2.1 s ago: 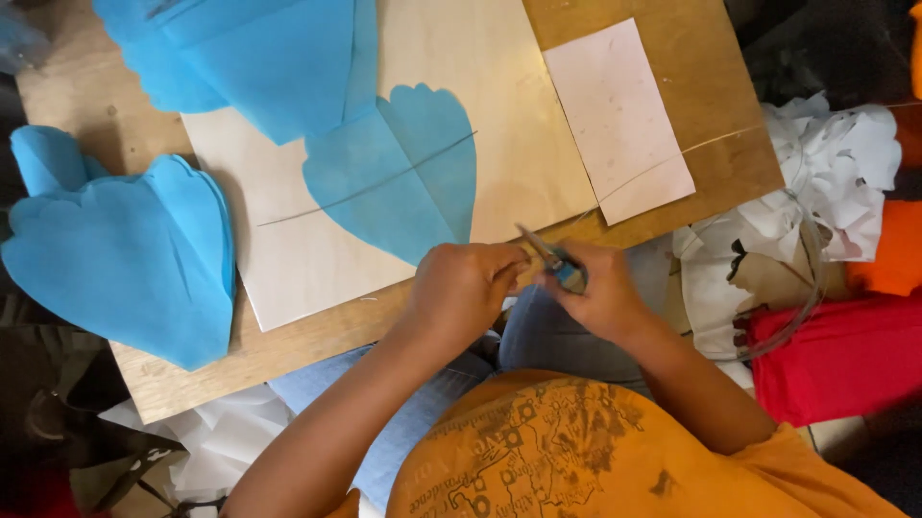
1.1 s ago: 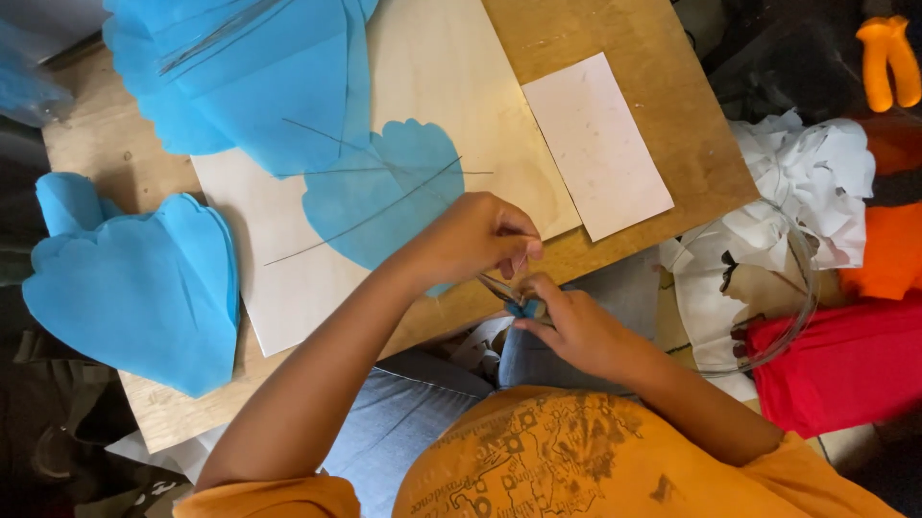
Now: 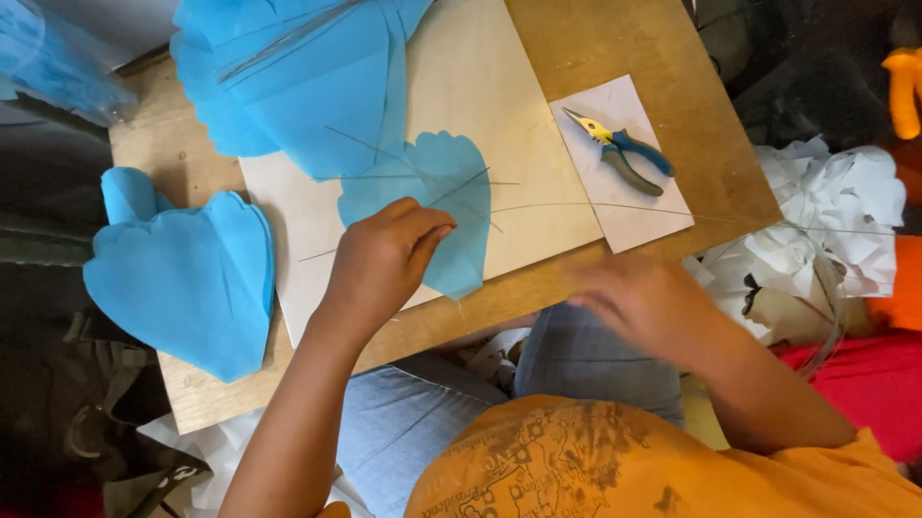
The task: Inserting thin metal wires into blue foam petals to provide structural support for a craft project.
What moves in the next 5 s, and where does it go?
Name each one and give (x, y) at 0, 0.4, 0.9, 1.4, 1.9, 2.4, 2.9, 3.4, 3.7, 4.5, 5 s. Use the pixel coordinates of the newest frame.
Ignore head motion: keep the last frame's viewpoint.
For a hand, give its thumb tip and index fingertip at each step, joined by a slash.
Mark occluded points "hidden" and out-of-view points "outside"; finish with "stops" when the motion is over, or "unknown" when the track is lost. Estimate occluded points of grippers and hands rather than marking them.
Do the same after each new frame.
long metal wire with coiled end: (576, 204) (479, 208) (466, 245) (456, 262) (452, 268) (469, 241) (437, 250) (455, 250) (434, 236) (455, 238) (440, 227)
left hand: (445, 228)/(453, 227) (402, 224)/(397, 192) (439, 219)/(427, 188) (433, 227)/(430, 212) (429, 223)/(435, 213) (478, 251)/(466, 214) (417, 221)/(396, 195) (452, 236)/(431, 212) (443, 230)/(420, 213) (458, 233)/(425, 215) (463, 230)/(424, 212)
right hand: (579, 272)/(576, 252) (536, 221)/(518, 217) (502, 261)/(484, 254) (485, 292)/(464, 299) (485, 307)/(468, 321) (488, 280)/(474, 290) (487, 289)/(473, 299) (489, 283)/(476, 294) (488, 284)/(474, 285) (504, 265)/(492, 265) (504, 261)/(492, 261)

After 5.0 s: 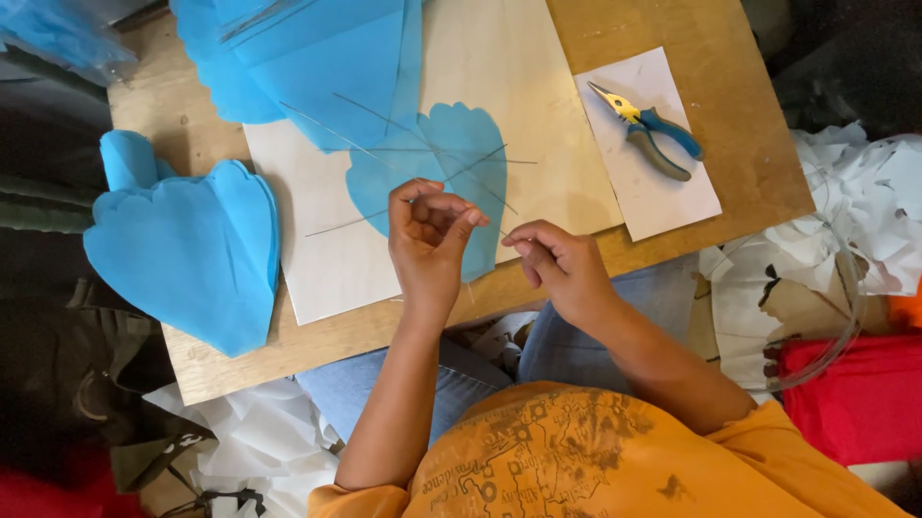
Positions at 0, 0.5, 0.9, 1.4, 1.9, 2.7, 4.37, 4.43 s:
long metal wire with coiled end: (454, 206) (456, 204) (463, 206) (468, 189) (477, 188) (532, 167) (555, 110) (559, 124)
short thin metal wire: (444, 151) (444, 151) (444, 151) (444, 151) (444, 151) (444, 151) hidden outside
left hand: (478, 210)/(438, 189) (501, 227)/(462, 195) (471, 211)/(461, 200) (463, 185)/(457, 174) (436, 169)/(431, 160) (339, 184)/(334, 165) unknown
right hand: (519, 244)/(506, 244) (520, 251)/(509, 252) (526, 249)/(517, 250) (531, 243)/(520, 246) (555, 238)/(544, 241) (687, 176)/(676, 179) (675, 185)/(663, 183) (660, 188)/(650, 187)

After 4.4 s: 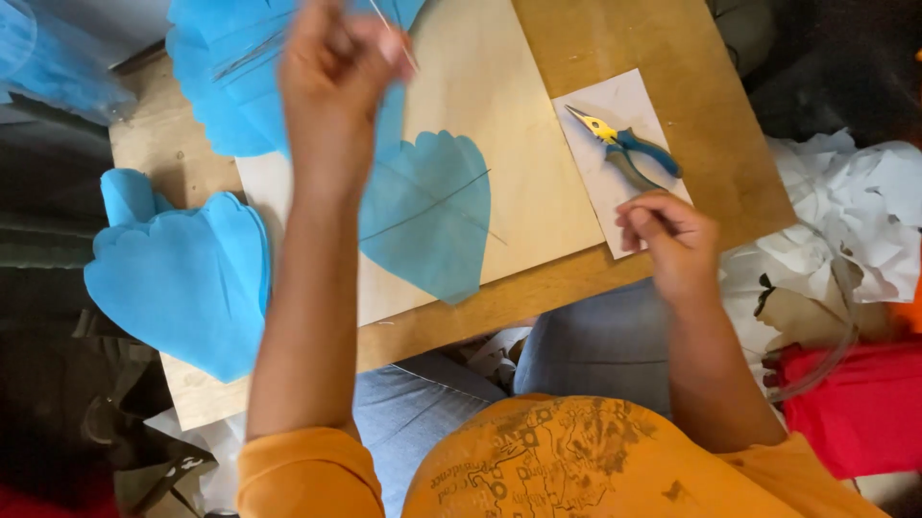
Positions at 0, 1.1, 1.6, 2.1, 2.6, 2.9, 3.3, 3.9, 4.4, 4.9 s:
long metal wire with coiled end: (533, 151) (490, 236) (492, 257) (499, 265) (500, 270) (489, 261) (488, 265) (487, 259) (487, 264) (491, 269)
short thin metal wire: (392, 32) (448, 201) (440, 217) (461, 233) (486, 255) (474, 249) (473, 253) (472, 249) (464, 247) (465, 242)
left hand: (402, 37)/outside (453, 207)/(452, 190) (425, 204)/(436, 199) (453, 223)/(455, 210) (501, 275)/(502, 258) (498, 272)/(499, 257) (487, 260)/(486, 244) (482, 258)/(482, 241) (472, 255)/(470, 242) (487, 265)/(485, 251)
right hand: (632, 211)/(623, 209) (556, 280)/(543, 279) (566, 301)/(548, 296) (582, 327)/(562, 325) (480, 199)/(463, 187) (468, 223)/(450, 209) (470, 235)/(459, 232) (465, 229)/(457, 219) (434, 228)/(429, 228) (431, 217)/(434, 216)

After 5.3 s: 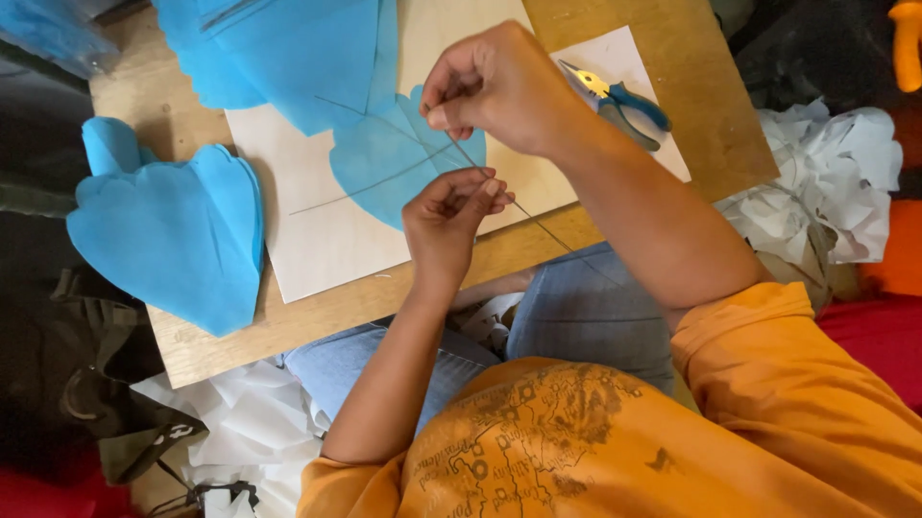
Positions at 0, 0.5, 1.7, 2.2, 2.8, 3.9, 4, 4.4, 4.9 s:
long metal wire with coiled end: (504, 196) (491, 199) (516, 203) (528, 197) (532, 196) (526, 238) (535, 238) (540, 216) (540, 225)
short thin metal wire: (473, 163) (452, 169) (495, 176) (506, 167) (465, 157) (494, 277) (495, 281) (451, 306) (462, 312)
left hand: (494, 186)/(491, 177) (455, 171)/(449, 170) (522, 216)/(524, 206) (534, 203)/(537, 203) (506, 181)/(507, 178) (523, 245)/(527, 235) (524, 245)/(533, 245) (521, 229)/(532, 228) (523, 241)/(535, 230)
right hand: (426, 122)/(431, 117) (476, 162)/(480, 158) (479, 157)/(482, 155) (491, 148)/(494, 149) (542, 214)/(548, 194) (537, 239)/(535, 238) (539, 239)/(539, 240) (554, 196)/(546, 206) (547, 216)/(546, 226)

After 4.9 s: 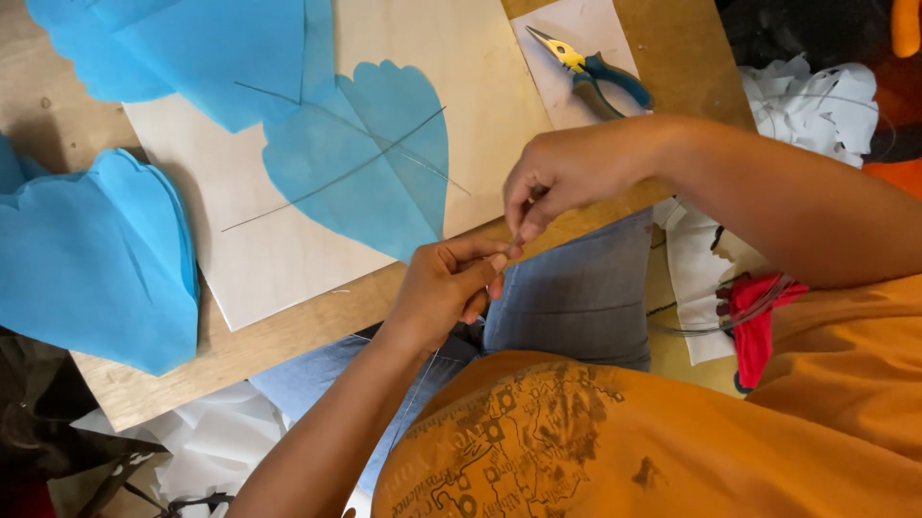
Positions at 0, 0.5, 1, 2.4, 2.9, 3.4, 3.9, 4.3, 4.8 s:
needle-nose pliers with blue and grey handles: (588, 72) (585, 79) (750, 82) (579, 295) (584, 295) (586, 293) (596, 291) (584, 297) (555, 277)
long metal wire with coiled end: (519, 243) (571, 263) (555, 260) (614, 266) (617, 264) (612, 260) (620, 262) (620, 264) (645, 197)
short thin metal wire: (436, 345) (441, 389) (425, 394) hidden hidden hidden hidden hidden hidden
left hand: (500, 262)/(513, 245) (506, 310)/(521, 310) (501, 308)/(516, 305) (539, 308)/(561, 294) (546, 304)/(568, 295) (548, 308)/(572, 300) (547, 308)/(569, 297) (546, 311)/(568, 298) (522, 292)/(536, 280)
right hand: (526, 235)/(526, 245) (580, 125)/(612, 95) (813, 129)/(772, 130) (586, 347)/(588, 335) (586, 334)/(591, 332) (572, 324)/(595, 320) (575, 321)/(596, 317) (570, 322)/(599, 319) (528, 300)/(538, 281)

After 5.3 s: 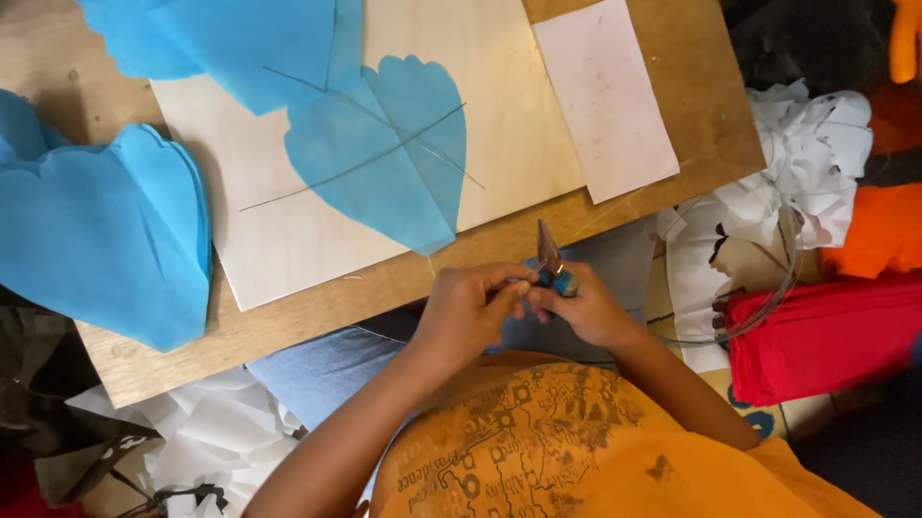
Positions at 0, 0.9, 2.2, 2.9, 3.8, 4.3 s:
needle-nose pliers with blue and grey handles: (552, 266) (577, 253) (615, 102) stops
long metal wire with coiled end: (670, 173) (670, 173) (587, 82) (533, 295) (323, 224) (351, 245)
left hand: (518, 287)/(529, 277) (484, 208)/(496, 202) (404, 89)/(411, 112) (429, 274)/(442, 289) (247, 255)/(207, 216) (377, 222)/(367, 209)
right hand: (522, 290)/(536, 299) (549, 267)/(561, 283) (603, 130)/(627, 113) (813, 191)/(812, 194) (417, 265)/(396, 262) (445, 251)/(423, 253)

